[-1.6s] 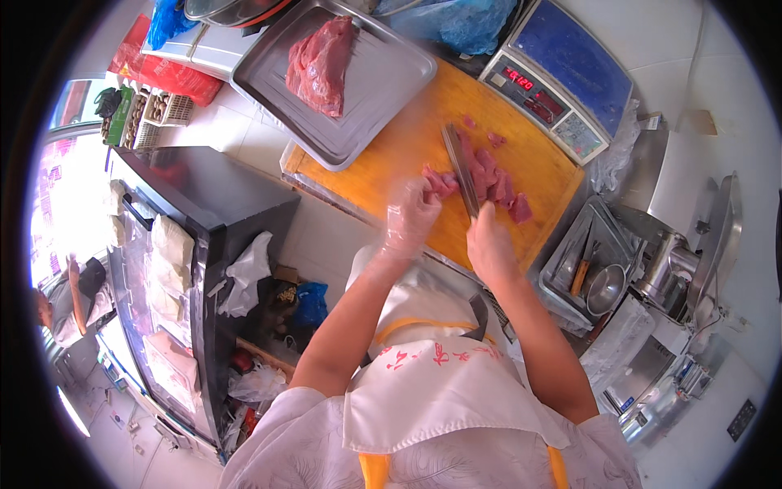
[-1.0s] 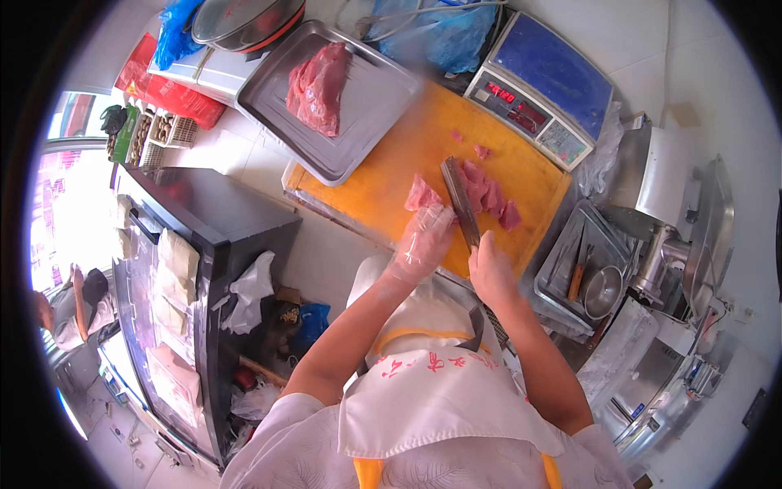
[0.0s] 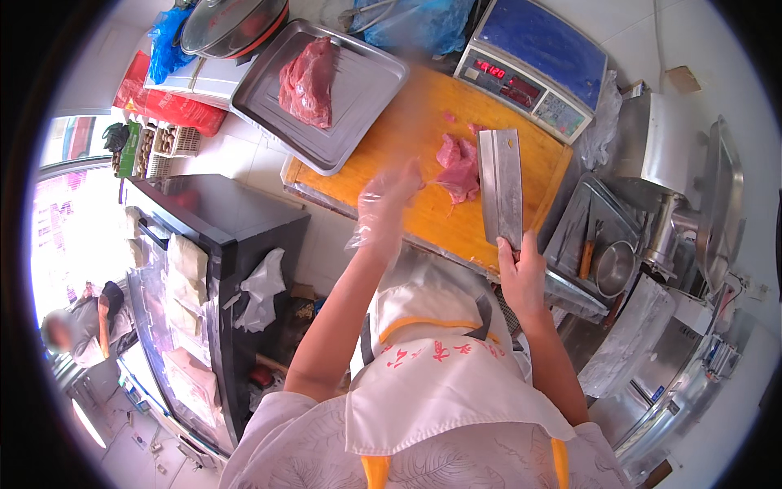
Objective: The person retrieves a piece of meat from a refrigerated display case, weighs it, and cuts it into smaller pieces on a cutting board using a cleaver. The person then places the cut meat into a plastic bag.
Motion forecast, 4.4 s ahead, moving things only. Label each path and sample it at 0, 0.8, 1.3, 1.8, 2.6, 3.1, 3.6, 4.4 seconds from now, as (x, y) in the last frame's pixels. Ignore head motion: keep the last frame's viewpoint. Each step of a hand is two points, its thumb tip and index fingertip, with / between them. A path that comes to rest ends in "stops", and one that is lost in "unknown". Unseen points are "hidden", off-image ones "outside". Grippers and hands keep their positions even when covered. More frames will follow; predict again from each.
steel cleaver: (501, 186) (423, 184) (448, 187) (438, 172) (509, 164) (536, 178) (538, 171) (543, 176)
left hand: (415, 178)/(413, 180) (398, 192)/(392, 183) (428, 182)/(431, 179) (429, 187)/(427, 190) (442, 196)/(442, 171) (473, 141)/(471, 115) (441, 134)/(471, 130) (317, 288)/(330, 279)
right hand: (500, 242)/(512, 245) (441, 234)/(452, 217) (458, 244)/(473, 223) (448, 222)/(461, 204) (517, 210)/(518, 214) (538, 224)/(554, 212) (528, 211)/(539, 201) (616, 150)/(609, 141)

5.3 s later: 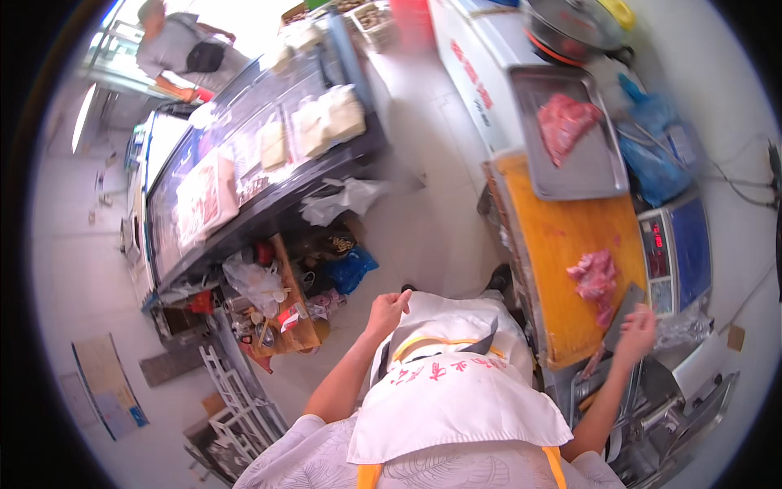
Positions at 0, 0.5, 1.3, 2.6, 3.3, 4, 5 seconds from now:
clear plastic bag: hidden hidden hidden (369, 209) (377, 226) (320, 223) (316, 179)
left hand: (408, 294)/(405, 310) (374, 247)/(368, 243) (361, 224)/(363, 223) (363, 222)/(364, 226) (373, 234)/(375, 235) (315, 234)/(319, 234) (301, 171)/(308, 178)
right hand: (636, 309)/(632, 307) (397, 248)/(401, 247) (375, 225)/(374, 224) (375, 230)/(375, 226) (384, 258)/(387, 257) (342, 221)/(339, 218) (335, 172)/(336, 179)

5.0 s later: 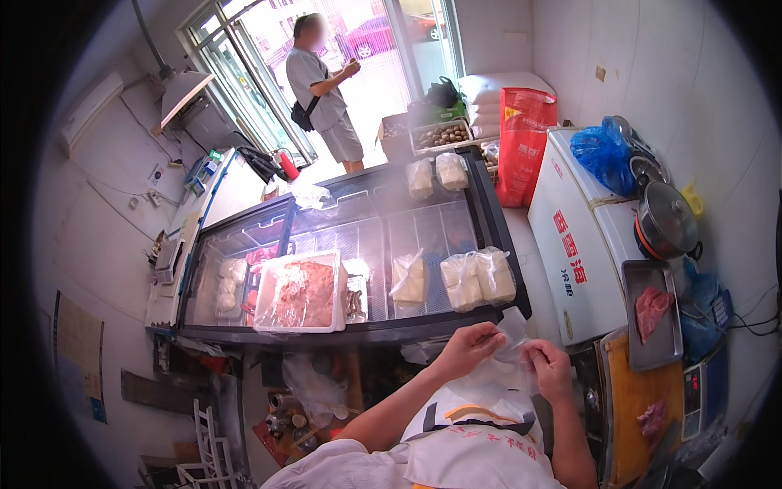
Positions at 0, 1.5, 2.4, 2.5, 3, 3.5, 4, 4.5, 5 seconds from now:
clear plastic bag: (511, 348) (529, 346) (532, 338) (533, 331) (528, 337) (524, 332) stops
left hand: (502, 340)/(501, 345) (521, 344)/(524, 340) (521, 341)/(525, 341) (522, 343)/(524, 343) (522, 340)/(524, 343) (522, 339)/(521, 338) (523, 335)/(521, 337) (520, 340)/(519, 343) (520, 340)/(519, 346)
right hand: (530, 347)/(526, 352) (531, 344)/(531, 338) (529, 348)/(529, 346) (529, 348)/(529, 345) (530, 346)/(529, 338) (531, 339)/(531, 338) (533, 340)/(535, 338) (534, 343)/(538, 340) (536, 343)/(540, 343)

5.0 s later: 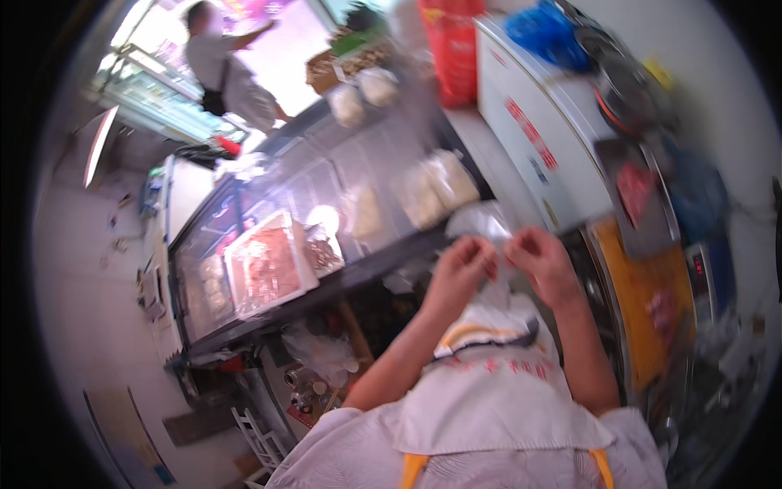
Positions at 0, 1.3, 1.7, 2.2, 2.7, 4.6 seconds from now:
clear plastic bag: (491, 242) (502, 261) (498, 273) (500, 265) (499, 257) (542, 163)
left hand: (491, 251)/(493, 258) (491, 250)/(500, 249) (475, 247)/(482, 252) (468, 243)/(470, 256) (463, 234)/(468, 248) (532, 151)/(547, 170)
right hand: (511, 251)/(515, 250) (517, 254)/(521, 226) (526, 246)/(519, 243) (531, 232)/(528, 239) (533, 225)/(528, 233) (554, 172)/(559, 165)

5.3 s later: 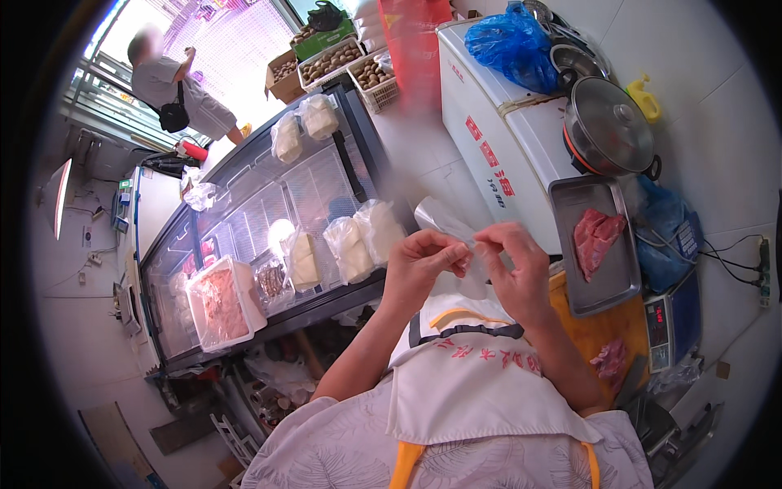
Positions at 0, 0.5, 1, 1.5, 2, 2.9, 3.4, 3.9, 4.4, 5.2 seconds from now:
clear plastic bag: (462, 247) (454, 254) (453, 254) (454, 254) (455, 260) (460, 238) (469, 256) (470, 213) (475, 213) (476, 222)
left hand: (459, 247)/(461, 250) (455, 247)/(462, 246) (454, 245)/(460, 246) (460, 249)/(465, 246) (461, 256)/(464, 255) (422, 229)/(421, 231) (447, 201)/(445, 217) (422, 192)/(423, 191) (436, 178)/(426, 182) (445, 202)/(445, 208)
right hand: (482, 247)/(486, 233) (475, 244)/(474, 241) (472, 244)/(468, 240) (474, 246)/(472, 240) (478, 249)/(474, 244) (509, 228)/(503, 230) (487, 238)/(493, 210) (511, 219)/(508, 211) (529, 233)/(539, 230) (539, 213)/(535, 215)

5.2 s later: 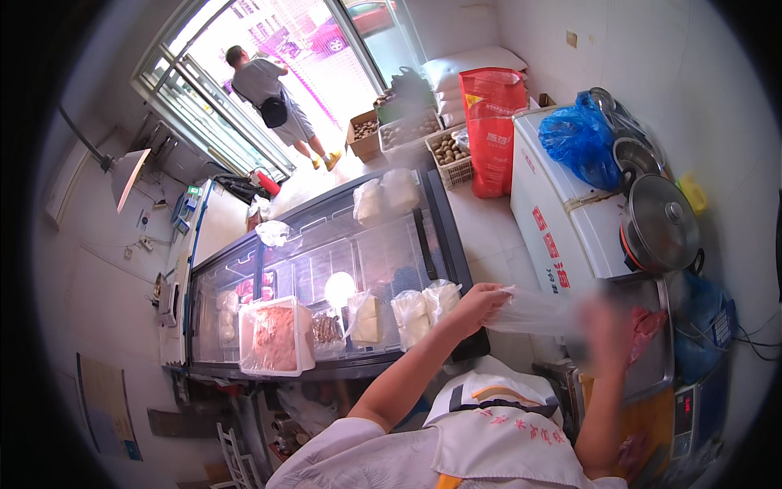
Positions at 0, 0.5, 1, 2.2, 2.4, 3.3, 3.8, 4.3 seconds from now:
pile of cut meat pieces: (632, 454) (632, 454) (632, 454) (632, 454) (632, 454) (634, 447) (651, 471) hidden
clear plastic bag: (535, 314) (542, 321) (563, 304) (645, 408) (647, 408) (646, 409) (646, 409) hidden
left hand: (510, 293)/(510, 299) (500, 291)/(511, 296) (521, 266)/(536, 270) (628, 389)/(623, 397) (628, 395)/(621, 399) (611, 454)/(640, 426) (628, 475)/(659, 451) unknown
right hand: (590, 310)/(586, 312) (598, 311)/(601, 312) (622, 313)/(615, 313) (633, 474)/(640, 471) (623, 481)/(635, 476) (618, 462)/(636, 442) (633, 484)/(660, 462) unknown

